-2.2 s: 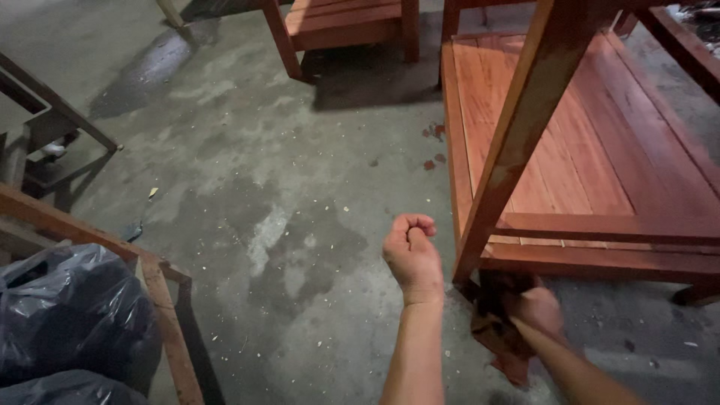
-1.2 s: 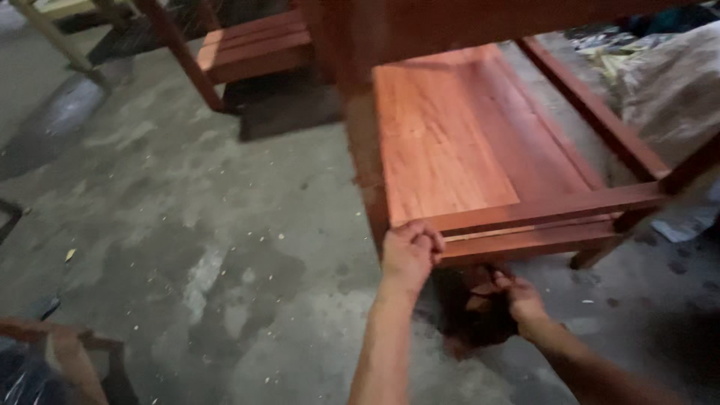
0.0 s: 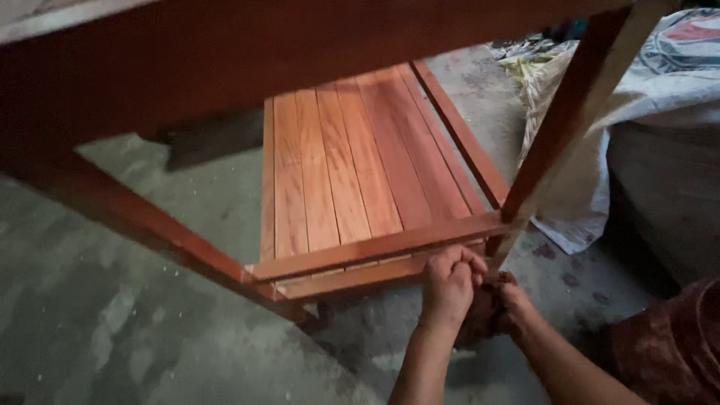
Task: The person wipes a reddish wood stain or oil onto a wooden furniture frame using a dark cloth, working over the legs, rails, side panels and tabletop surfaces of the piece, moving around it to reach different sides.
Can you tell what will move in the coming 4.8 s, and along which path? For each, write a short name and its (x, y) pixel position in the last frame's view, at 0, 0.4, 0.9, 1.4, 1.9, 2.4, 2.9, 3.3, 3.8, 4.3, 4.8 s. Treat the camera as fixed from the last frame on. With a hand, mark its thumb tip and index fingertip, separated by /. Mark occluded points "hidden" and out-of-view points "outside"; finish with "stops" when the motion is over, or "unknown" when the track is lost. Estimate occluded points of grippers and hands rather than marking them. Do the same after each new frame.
dark stain-soaked cloth: (486, 309) (486, 287) (504, 264) (487, 308) (469, 309) (461, 303) (463, 304) (463, 309) (458, 305) (456, 310) (469, 306)
left hand: (463, 262)/(480, 267) (461, 250)/(477, 251) (474, 246)/(491, 248) (442, 276)/(459, 276) (430, 286)/(448, 288) (419, 288)/(435, 289) (429, 287)/(446, 290) (436, 288)/(452, 290) (423, 290)/(440, 291) (426, 299)/(444, 301) (429, 285)/(447, 289)
right hand: (484, 270)/(476, 264) (500, 261)/(493, 248) (528, 234)/(524, 227) (503, 273)/(499, 258) (476, 291)/(492, 260) (486, 259)/(463, 257) (485, 272)/(477, 261) (480, 278)/(480, 269) (478, 263)/(461, 261) (464, 270)/(443, 263) (496, 278)/(483, 266)

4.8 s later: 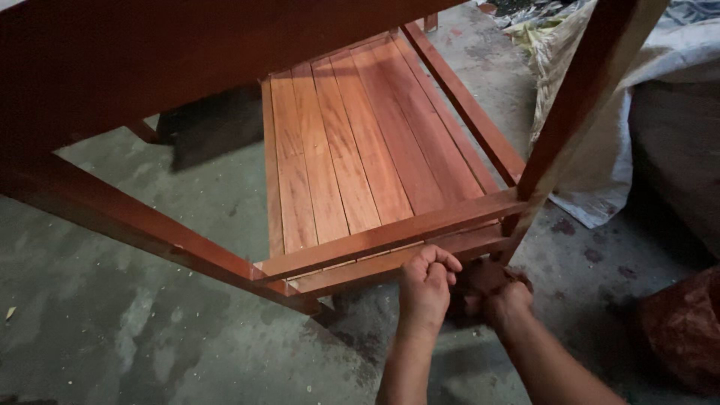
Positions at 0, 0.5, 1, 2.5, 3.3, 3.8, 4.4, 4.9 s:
dark stain-soaked cloth: (481, 288) (477, 290) (459, 281) (576, 155) (581, 200) (534, 245) (569, 152) outside
left hand: (438, 267)/(455, 268) (426, 265)/(443, 266) (419, 268)/(437, 268) (470, 238)/(481, 235) (570, 217)/(549, 188) (478, 207)/(486, 202) (460, 221)/(468, 212) (474, 175)/(492, 171)
right hand: (506, 258)/(492, 247) (505, 260)/(505, 248) (477, 241)/(469, 230) (653, 114)/(627, 107) (587, 197)/(561, 189) (550, 219)/(527, 219) (583, 126)/(599, 121) outside

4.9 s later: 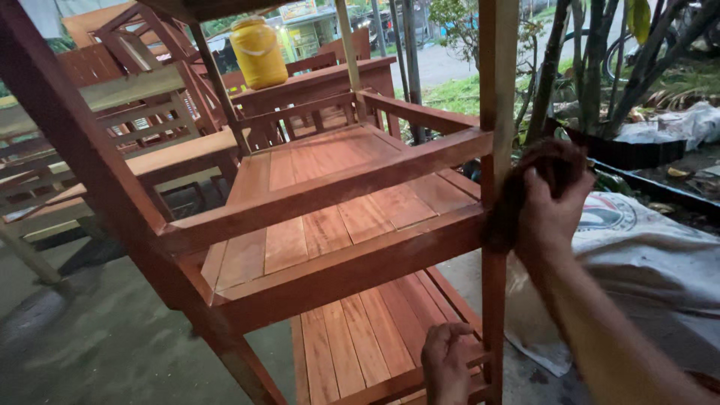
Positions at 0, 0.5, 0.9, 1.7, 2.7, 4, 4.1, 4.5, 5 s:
dark stain-soaked cloth: (533, 186) (514, 221) (513, 234) (507, 206) (257, 309) (495, 267) (496, 261) (495, 124) (500, 266)
left hand: (452, 337)/(465, 332) (444, 328)/(453, 324) (447, 335)/(457, 327) (435, 341)/(443, 332) (405, 344)/(413, 337) (456, 331)/(468, 330) (461, 330)/(471, 329) (455, 332)/(468, 330) (460, 330)/(470, 331)
right hand: (531, 174)/(562, 153) (507, 226)/(511, 201) (501, 245)/(512, 226) (495, 216)/(519, 192) (275, 341)/(246, 310) (490, 266)/(491, 238) (491, 259)/(494, 233) (500, 108)/(519, 109) (495, 262)/(507, 243)

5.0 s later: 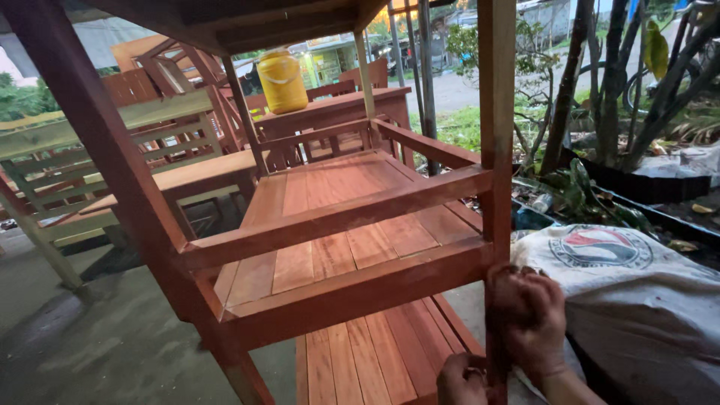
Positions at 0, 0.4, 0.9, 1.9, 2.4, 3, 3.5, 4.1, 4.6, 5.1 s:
dark stain-soaked cloth: (509, 301) (512, 130) (504, 218) outside outside outside outside outside (491, 151) (489, 138)
left hand: (469, 363)/(478, 366) (466, 316)/(475, 315) (479, 307)/(480, 285) (549, 112)/(512, 57) (552, 90)/(522, 50) (536, 54)/outside (518, 80)/(488, 25) (466, 84)/(440, 44) (437, 104)/(419, 74) (425, 106)/(404, 77)
right hand: (504, 297)/(516, 279) (501, 94)/(530, 104) (497, 198)/(516, 192) outside unknown

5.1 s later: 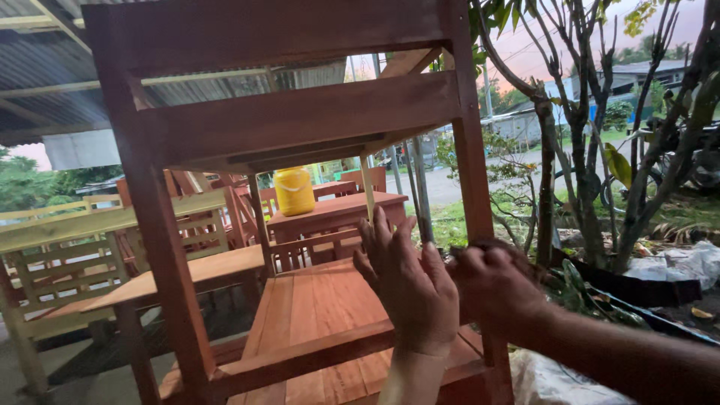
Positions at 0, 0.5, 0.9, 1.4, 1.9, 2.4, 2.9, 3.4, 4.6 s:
dark stain-soaked cloth: (486, 261) (470, 149) (473, 272) (465, 157) (472, 240) (477, 203) (462, 156) (467, 164) (485, 303)
left hand: (429, 245)/(410, 220) (428, 244)/(412, 222) (423, 265)/(415, 238) (432, 267)/(424, 242) (447, 277)/(433, 247) (452, 280)/(431, 237) (441, 276)/(430, 235) (441, 284)/(433, 245) (430, 301)/(423, 264)
right hand: (485, 307)/(460, 294) (463, 175)/(454, 160) (484, 287)/(462, 270) (464, 179)/(449, 162) (470, 251)/(448, 235) (483, 213)/(456, 182) (480, 159)/(473, 141) (495, 162)/(498, 144) (493, 311)/(506, 301)

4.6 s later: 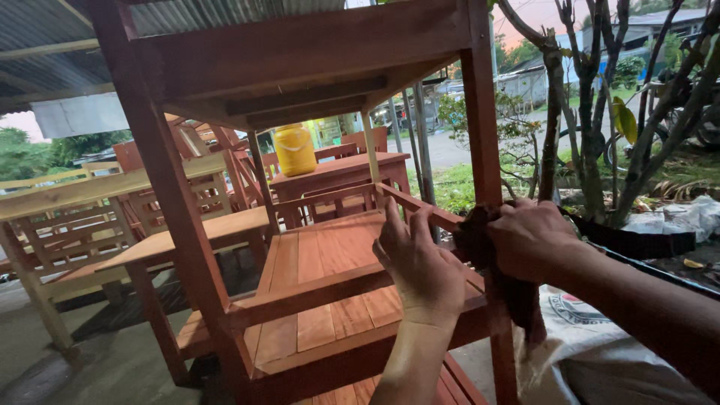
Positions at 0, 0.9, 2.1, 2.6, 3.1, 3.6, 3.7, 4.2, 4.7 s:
dark stain-soaked cloth: (489, 250) (487, 294) (514, 343) (419, 357) (306, 374) (488, 320) (489, 320) (422, 262) (268, 308)
left hand: (433, 247)/(428, 210) (436, 255)/(433, 215) (418, 264)/(418, 227) (363, 277)/(367, 231) (360, 298)/(360, 252) (386, 291)/(388, 246) (382, 294)/(385, 246) (357, 291)/(353, 263) (243, 310)/(231, 283)
right hand: (497, 257)/(511, 247) (488, 299)/(498, 287) (498, 339)/(499, 323) (350, 371)/(347, 347) (313, 372)/(321, 339) (469, 314)/(479, 304) (476, 308)/(497, 290) (403, 261)/(405, 253) (257, 308)/(248, 283)

